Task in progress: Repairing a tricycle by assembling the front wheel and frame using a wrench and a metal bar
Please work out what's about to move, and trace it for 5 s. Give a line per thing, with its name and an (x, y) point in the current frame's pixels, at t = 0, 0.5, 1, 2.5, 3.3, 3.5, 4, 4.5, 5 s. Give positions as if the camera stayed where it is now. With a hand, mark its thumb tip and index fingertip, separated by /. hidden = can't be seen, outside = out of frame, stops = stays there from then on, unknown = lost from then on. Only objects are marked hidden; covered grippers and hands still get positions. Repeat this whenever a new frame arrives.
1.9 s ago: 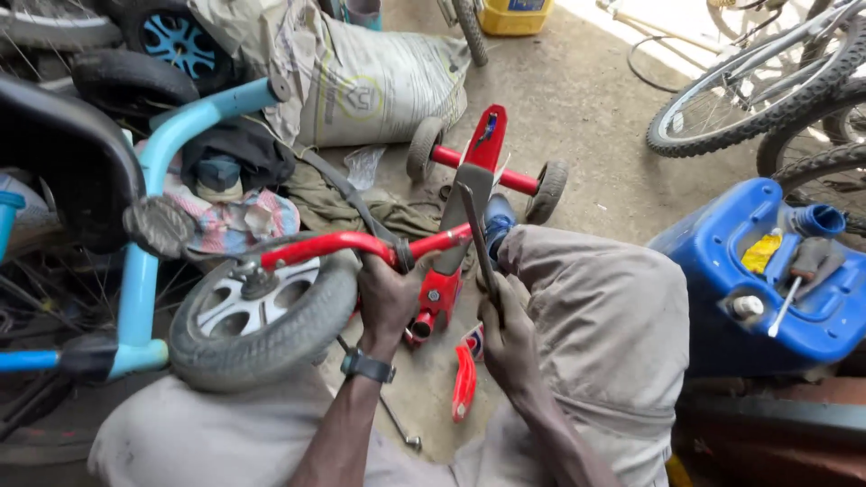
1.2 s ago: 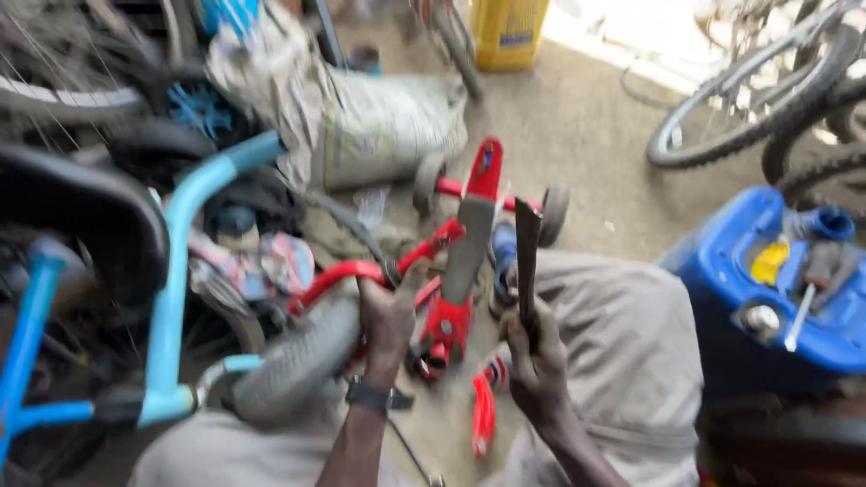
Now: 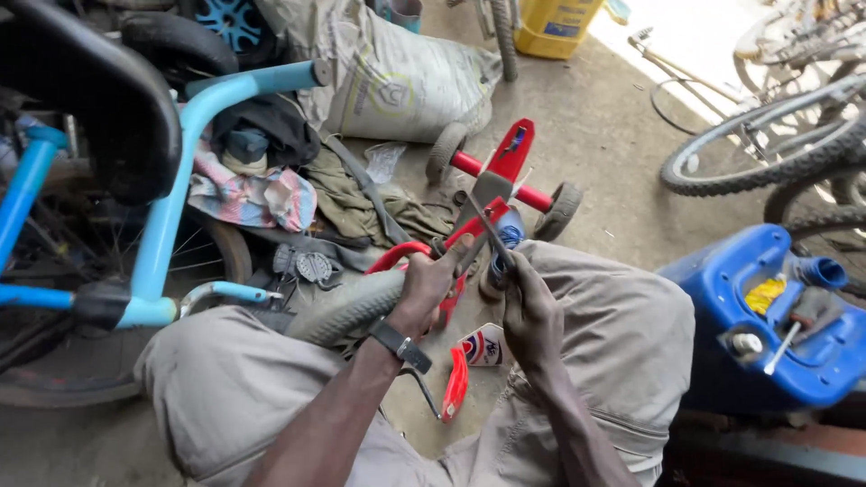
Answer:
red tricycle fork with front wheel: (372, 295) (370, 309) (382, 297) (434, 308) (413, 293) (415, 310) (408, 314) (407, 309) (401, 314)
flat flared metal bar: (492, 235) (502, 244) (549, 267) (473, 71) (423, 173) (503, 140) (629, 138) (679, 226) (518, 208)
left hand: (462, 244)/(449, 274) (456, 250)/(444, 276) (459, 250)/(448, 282) (454, 256)/(453, 221) (412, 220)/(423, 241) (414, 217)/(426, 239) (416, 215)/(423, 238) (415, 223)/(425, 243) (417, 225)/(418, 254)
right hand: (508, 282)/(509, 255) (524, 293)/(526, 267) (533, 283)/(535, 263) (461, 136)/(453, 150) (461, 220)/(456, 193) (508, 198)/(495, 190) (569, 199)/(546, 195) (585, 206)/(573, 187) (511, 237)/(509, 222)

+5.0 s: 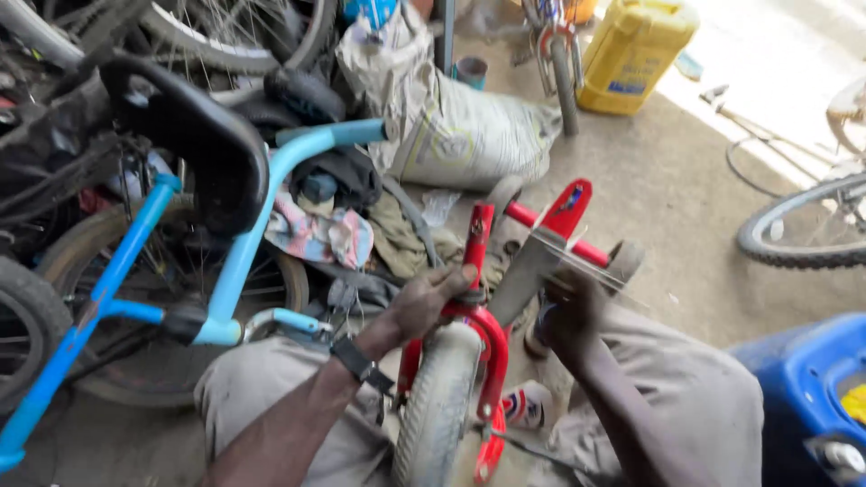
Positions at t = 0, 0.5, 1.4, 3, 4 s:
red tricycle fork with front wheel: (451, 354) (445, 363) (447, 338) (442, 336) (438, 345)
flat flared metal bar: (575, 261) (516, 239) (543, 234) (493, 220) (508, 228)
left hand: (473, 269)/(471, 296) (477, 277)/(472, 302) (466, 266)/(467, 268) (480, 260)/(467, 266) (470, 260)/(463, 280)
right hand: (565, 289)/(565, 274) (538, 291)/(543, 274) (545, 267)/(541, 250) (519, 256)/(518, 249) (537, 260)/(534, 246)

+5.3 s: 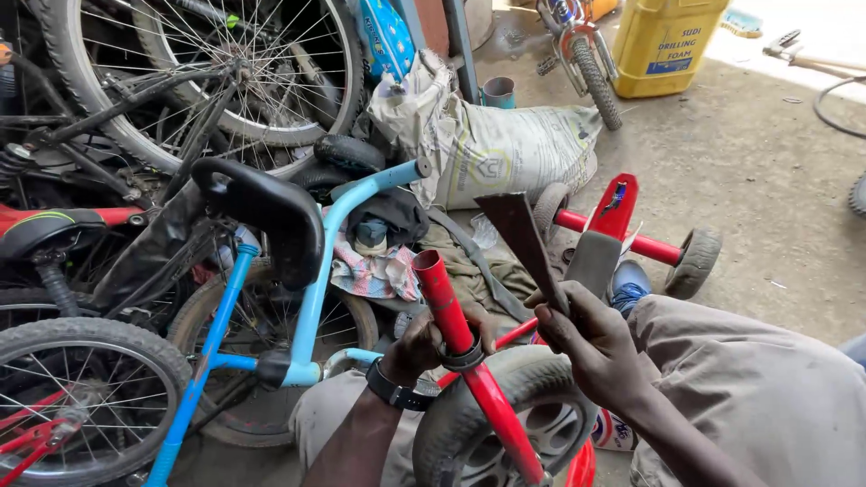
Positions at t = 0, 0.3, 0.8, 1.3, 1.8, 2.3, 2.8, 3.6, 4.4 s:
red tricycle fork with front wheel: (492, 395) (489, 394) (480, 407) (477, 391) (493, 334) (482, 330) (506, 298) (498, 287) (547, 295)
flat flared metal bar: (532, 257) (519, 260) (522, 253) (520, 246) (558, 233) (517, 246) (527, 216) (500, 221) (489, 270)
left hand: (424, 334)/(484, 343) (443, 329)/(479, 339) (401, 342)/(460, 359) (414, 333)/(481, 343) (467, 290)/(491, 294) (453, 271)/(502, 284) (446, 241)/(501, 248) (437, 252)/(485, 267) (446, 252)/(507, 269)
right hand: (544, 315)/(531, 308) (538, 318)/(523, 309) (538, 314)/(523, 304) (547, 304)/(540, 285) (567, 287)/(553, 262) (536, 299)/(522, 269) (530, 284)/(532, 236) (533, 321)/(555, 259) (510, 344)/(513, 305)

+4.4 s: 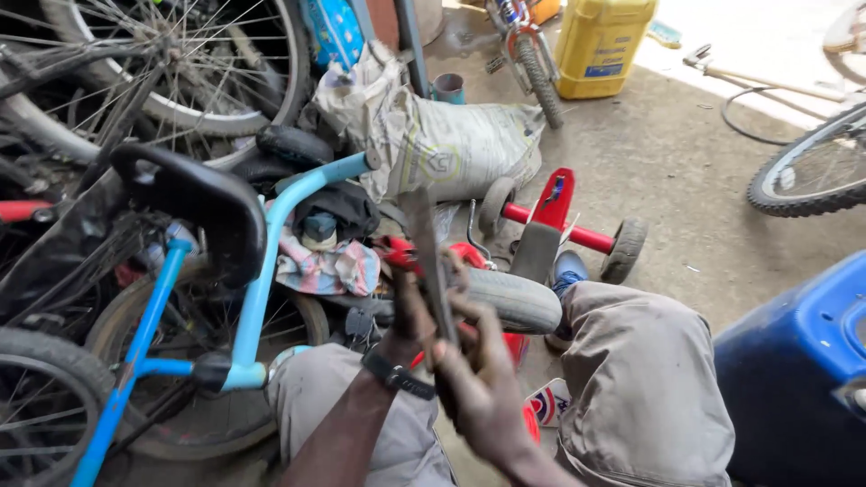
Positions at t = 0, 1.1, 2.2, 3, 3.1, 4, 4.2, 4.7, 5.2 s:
red tricycle fork with front wheel: (490, 292) (465, 327) (471, 355) (472, 360) (469, 354) (471, 327) (444, 323) (477, 324) (465, 313)
flat flared metal bar: (433, 271) (496, 231) (453, 233) (617, 305) (423, 237) (415, 270) (500, 228) (526, 288) (368, 327)
left hand: (391, 255)/(451, 269) (397, 252)/(444, 273) (388, 254)/(445, 295) (385, 264)/(458, 303) (394, 268)/(462, 313) (385, 288)/(432, 317) (375, 287)/(435, 318) (394, 295)/(437, 321) (366, 285)/(410, 315)
right hand: (456, 342)/(457, 303) (531, 296)/(519, 264) (475, 253)/(470, 242) (514, 274)/(529, 273) (461, 263)/(455, 247) (447, 349)/(433, 367) (492, 321)/(458, 329) (480, 370)/(463, 374) (397, 415)/(383, 417)

